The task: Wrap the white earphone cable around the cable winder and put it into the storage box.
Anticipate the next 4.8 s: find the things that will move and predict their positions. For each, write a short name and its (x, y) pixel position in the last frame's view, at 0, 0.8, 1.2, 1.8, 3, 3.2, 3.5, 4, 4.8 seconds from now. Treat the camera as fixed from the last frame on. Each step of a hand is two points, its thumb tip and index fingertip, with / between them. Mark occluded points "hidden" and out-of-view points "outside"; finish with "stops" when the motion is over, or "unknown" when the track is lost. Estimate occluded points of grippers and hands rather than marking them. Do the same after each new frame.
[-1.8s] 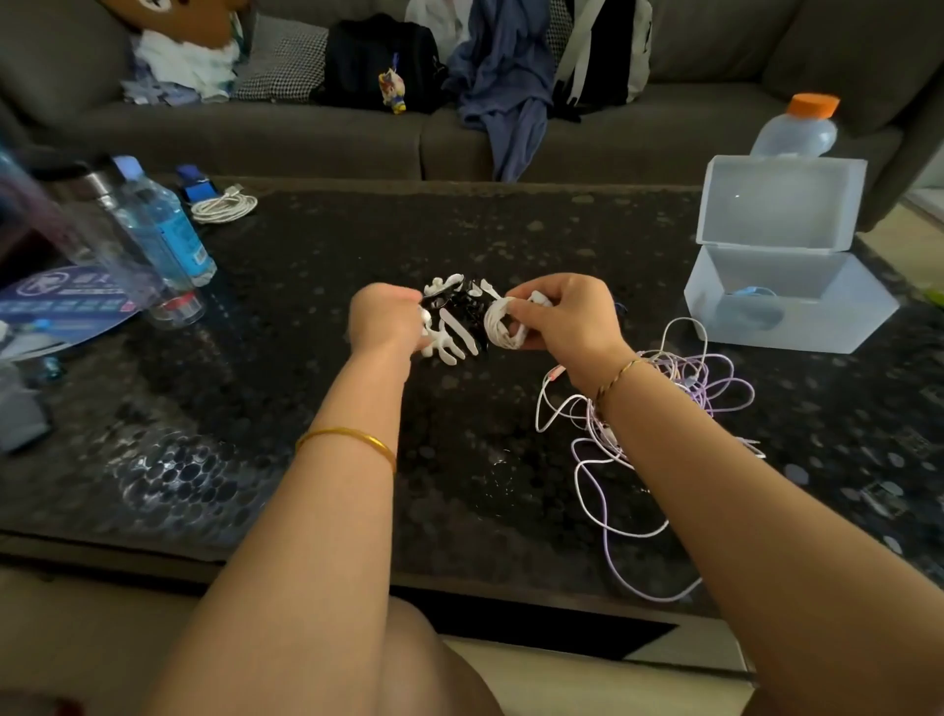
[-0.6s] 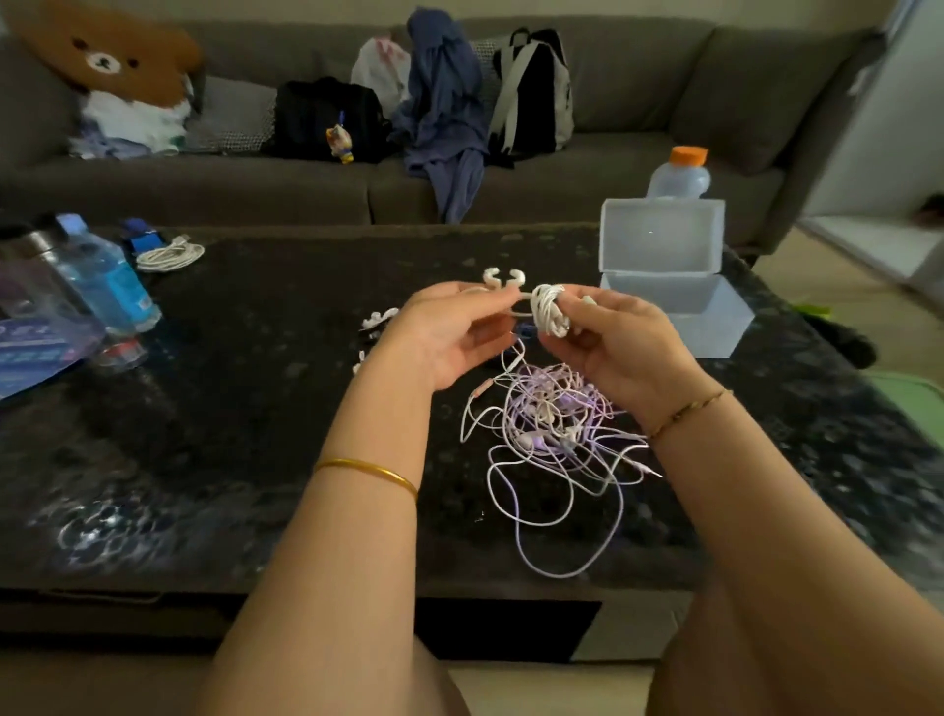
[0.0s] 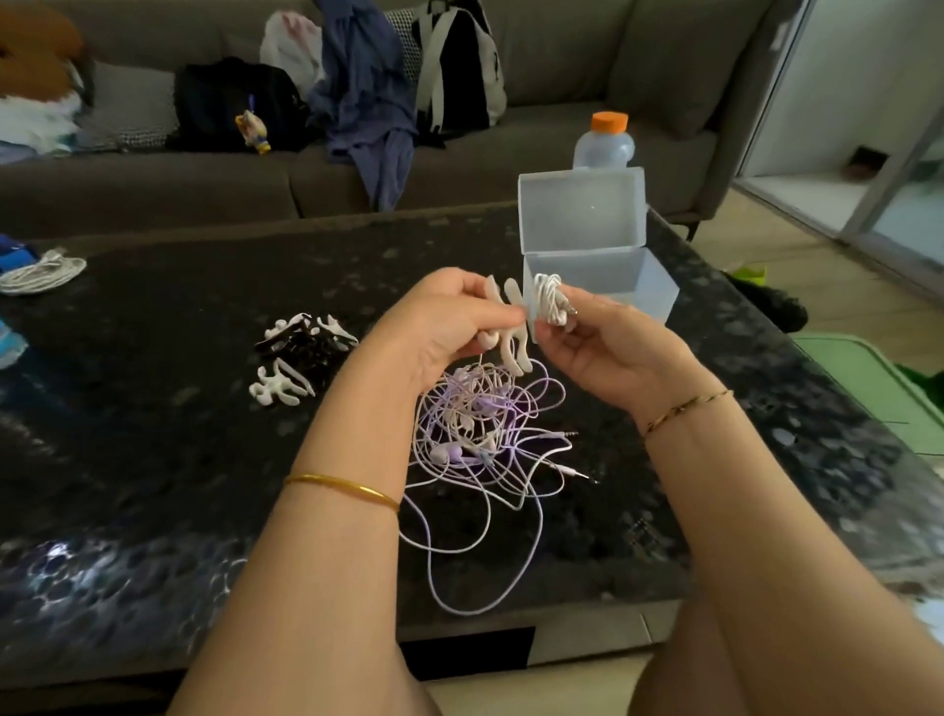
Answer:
coiled white earphone cable: (550, 300) (538, 312) (536, 305) (545, 299) (523, 310) (523, 311) (512, 317) (511, 309) (502, 305)
white cable winder: (507, 322) (501, 321) (490, 303) (491, 301) (494, 335) (496, 343) (484, 335) (486, 322) (498, 311)
left hand: (520, 322)/(508, 302) (510, 351)/(518, 304) (503, 321)/(489, 273) (504, 308)/(488, 282) (500, 324)/(520, 308) (506, 334)/(527, 315) (499, 336)/(523, 319) (504, 321)/(501, 296) (490, 328)/(513, 302)
right hand: (547, 289)/(546, 284) (532, 302)/(528, 305) (525, 302)/(514, 302) (534, 294)/(520, 291) (528, 287)/(516, 280) (526, 288)/(515, 284) (515, 294)/(505, 286) stops

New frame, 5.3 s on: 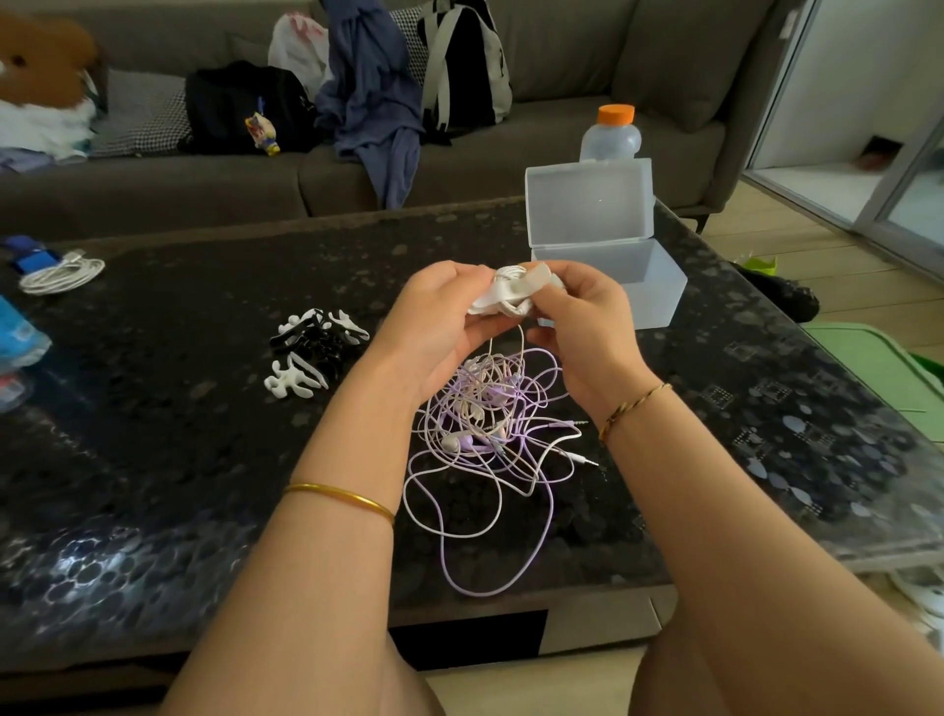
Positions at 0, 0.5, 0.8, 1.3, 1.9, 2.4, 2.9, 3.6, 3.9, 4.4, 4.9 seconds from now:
coiled white earphone cable: (513, 291) (509, 296) (496, 283) (498, 297) (533, 292) (511, 279) (545, 278) (515, 296) (514, 297) (508, 312) (488, 282)
white cable winder: (510, 291) (511, 291) (507, 277) (485, 293) (523, 289) (501, 264) (535, 262) (521, 286) (518, 285) (509, 299) (475, 285)
left hand: (488, 277)/(505, 281) (489, 275)/(509, 273) (481, 273)/(496, 259) (481, 285)/(493, 270) (504, 286)/(514, 273) (472, 259)/(485, 238) (519, 281)/(530, 266) (501, 291)/(510, 293) (492, 297)/(487, 271) (516, 277)/(519, 284) (468, 267)/(470, 264)
right hand: (532, 277)/(517, 270) (536, 276)/(526, 268) (531, 274)/(513, 278) (516, 276)/(521, 285) (551, 279)/(547, 283) (522, 273)/(510, 270) (554, 269)/(548, 269) (516, 293)/(515, 287) (528, 285)/(520, 282) (529, 291)/(510, 277) (508, 286)/(514, 288)

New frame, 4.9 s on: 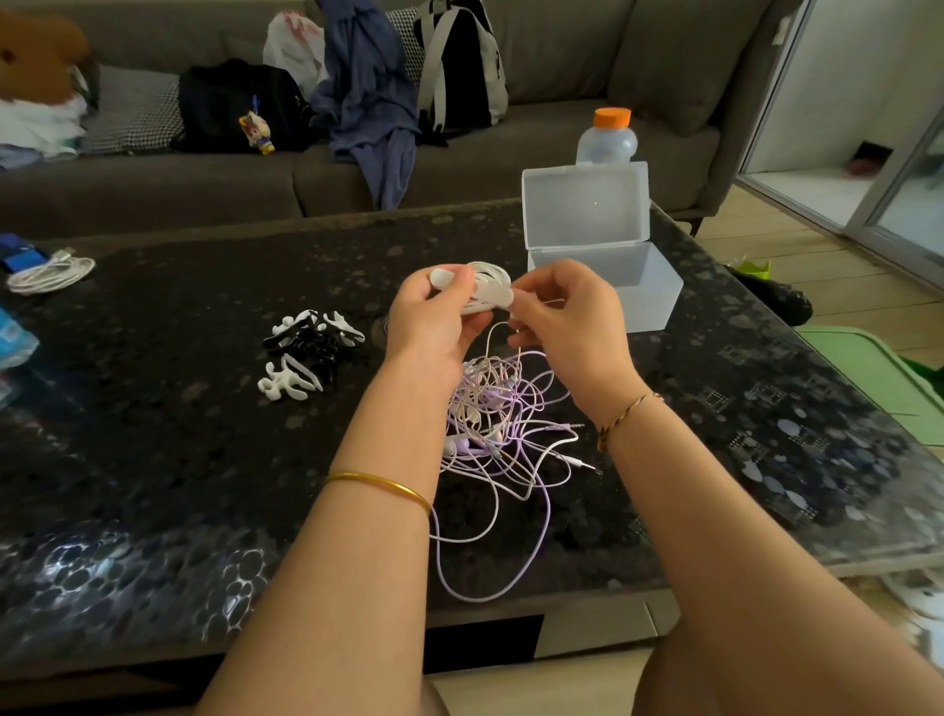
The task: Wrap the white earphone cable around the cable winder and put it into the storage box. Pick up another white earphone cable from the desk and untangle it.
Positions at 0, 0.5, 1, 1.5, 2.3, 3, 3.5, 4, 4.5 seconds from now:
coiled white earphone cable: (485, 285) (505, 277) (525, 287) (593, 223) (566, 273) (557, 283) stops
white cable winder: (472, 288) (509, 277) (522, 292) (591, 226) (567, 277) (552, 286) stops
white earphones with pink remote: (479, 421) (479, 421) (479, 421) (479, 421) (479, 421) (479, 421) (479, 421) (479, 421) (499, 414)
left hand: (465, 269)/(467, 267) (496, 270)/(492, 277) (515, 276)/(497, 286) (562, 224)/(566, 227) (540, 262)/(523, 243) (533, 242)/(529, 241) (424, 355)/(444, 351) (497, 475)/(522, 449) (500, 359)/(505, 380)
right hand: (505, 289)/(512, 291) (525, 279)/(540, 274) (528, 283)/(527, 287) (591, 231)/(603, 225) (562, 276)/(580, 276) (601, 233)/(594, 238) (512, 365)/(499, 358) (591, 480)/(596, 473) (557, 411)/(551, 406)

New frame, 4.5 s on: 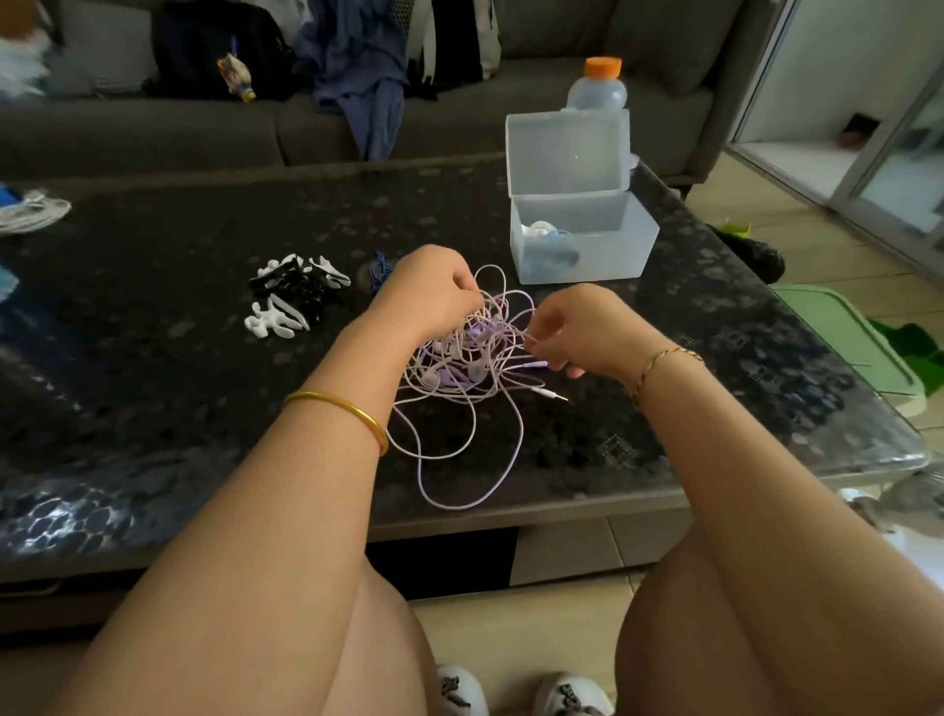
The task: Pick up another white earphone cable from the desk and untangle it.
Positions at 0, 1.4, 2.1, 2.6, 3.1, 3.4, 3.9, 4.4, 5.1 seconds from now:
white earphones with pink remote: (479, 351) (573, 280) (541, 307) (521, 286) (530, 281) (530, 278) (580, 278) (549, 282) (542, 300)
tangle of purple and white earphones: (469, 354) (488, 342) (482, 331) (481, 335) (490, 313) (501, 325) stops
left hand: (480, 294)/(485, 312) (492, 335)/(518, 303) (470, 273)/(475, 266) (513, 237)/(515, 236) (435, 246)/(439, 259) (505, 254)/(504, 263) (495, 295)/(505, 279) (460, 257)/(479, 256) (429, 259)/(453, 256)
right hand: (534, 345)/(529, 341) (633, 174)/(609, 174) (607, 245)/(606, 226) (526, 219)/(518, 238) (655, 222)/(643, 233) (528, 238)/(511, 217) (635, 165)/(640, 162) (545, 244)/(556, 266) (527, 306)/(555, 285)

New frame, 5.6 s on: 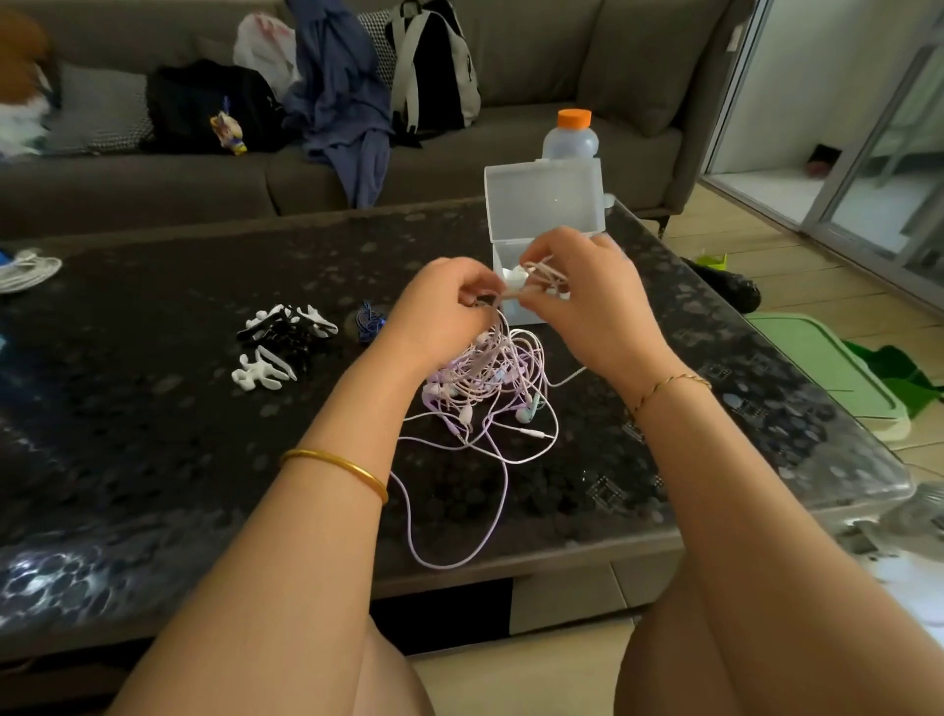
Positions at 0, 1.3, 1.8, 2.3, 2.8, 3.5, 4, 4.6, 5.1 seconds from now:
white earphones with pink remote: (531, 295) (602, 315) (593, 305) (594, 294) (538, 305) (571, 292) (594, 390) (600, 294) (616, 351)
tangle of purple and white earphones: (484, 378) (490, 381) (489, 376) (486, 364) (475, 381) (483, 393) (488, 395) (502, 402) (502, 402)
left hand: (492, 312)/(511, 291) (491, 305)/(498, 308) (484, 316)/(501, 321) (434, 298)/(440, 305) (443, 278)/(450, 288) (530, 329)/(523, 301) (465, 353)/(478, 335) (549, 325)/(546, 283) (539, 282)/(535, 294)
right hand: (513, 283)/(523, 250) (614, 247)/(614, 242) (567, 235)/(558, 251) (621, 237)/(617, 241) (519, 298)/(523, 308) (548, 240)/(533, 266) (595, 369)/(605, 380) (585, 256)/(576, 270) (603, 345)/(612, 341)

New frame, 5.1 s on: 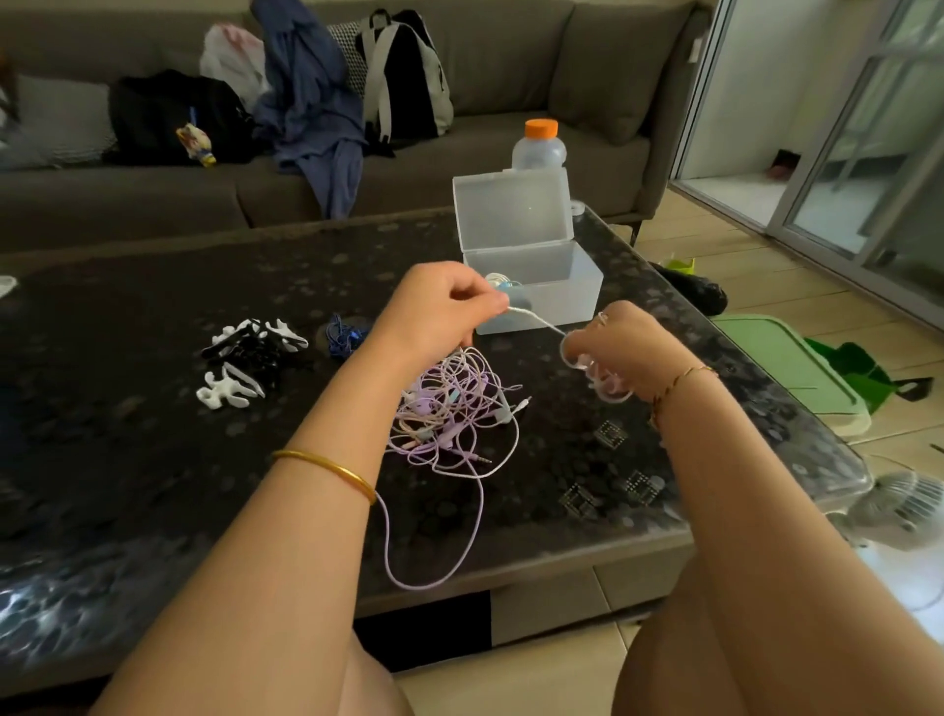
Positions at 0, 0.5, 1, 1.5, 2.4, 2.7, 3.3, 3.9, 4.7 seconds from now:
white earphones with pink remote: (583, 359) (570, 408) (598, 410) (602, 420) (597, 439) (595, 439) (589, 435) (594, 371) (568, 384)
left hand: (503, 293)/(501, 304) (499, 255)/(511, 282) (529, 308)/(556, 317) (554, 322)/(574, 308) (509, 283)/(523, 275) (523, 297)/(551, 301) (506, 262)/(515, 247) (539, 296)/(567, 300) (501, 271)/(513, 259)
right hand: (571, 353)/(580, 348) (524, 317)/(519, 324) (558, 302)/(547, 291) (551, 282)/(535, 275) (529, 283)/(528, 296) (551, 266)/(544, 268) (523, 348)/(518, 358) (571, 264)/(562, 271) (523, 330)/(524, 346)

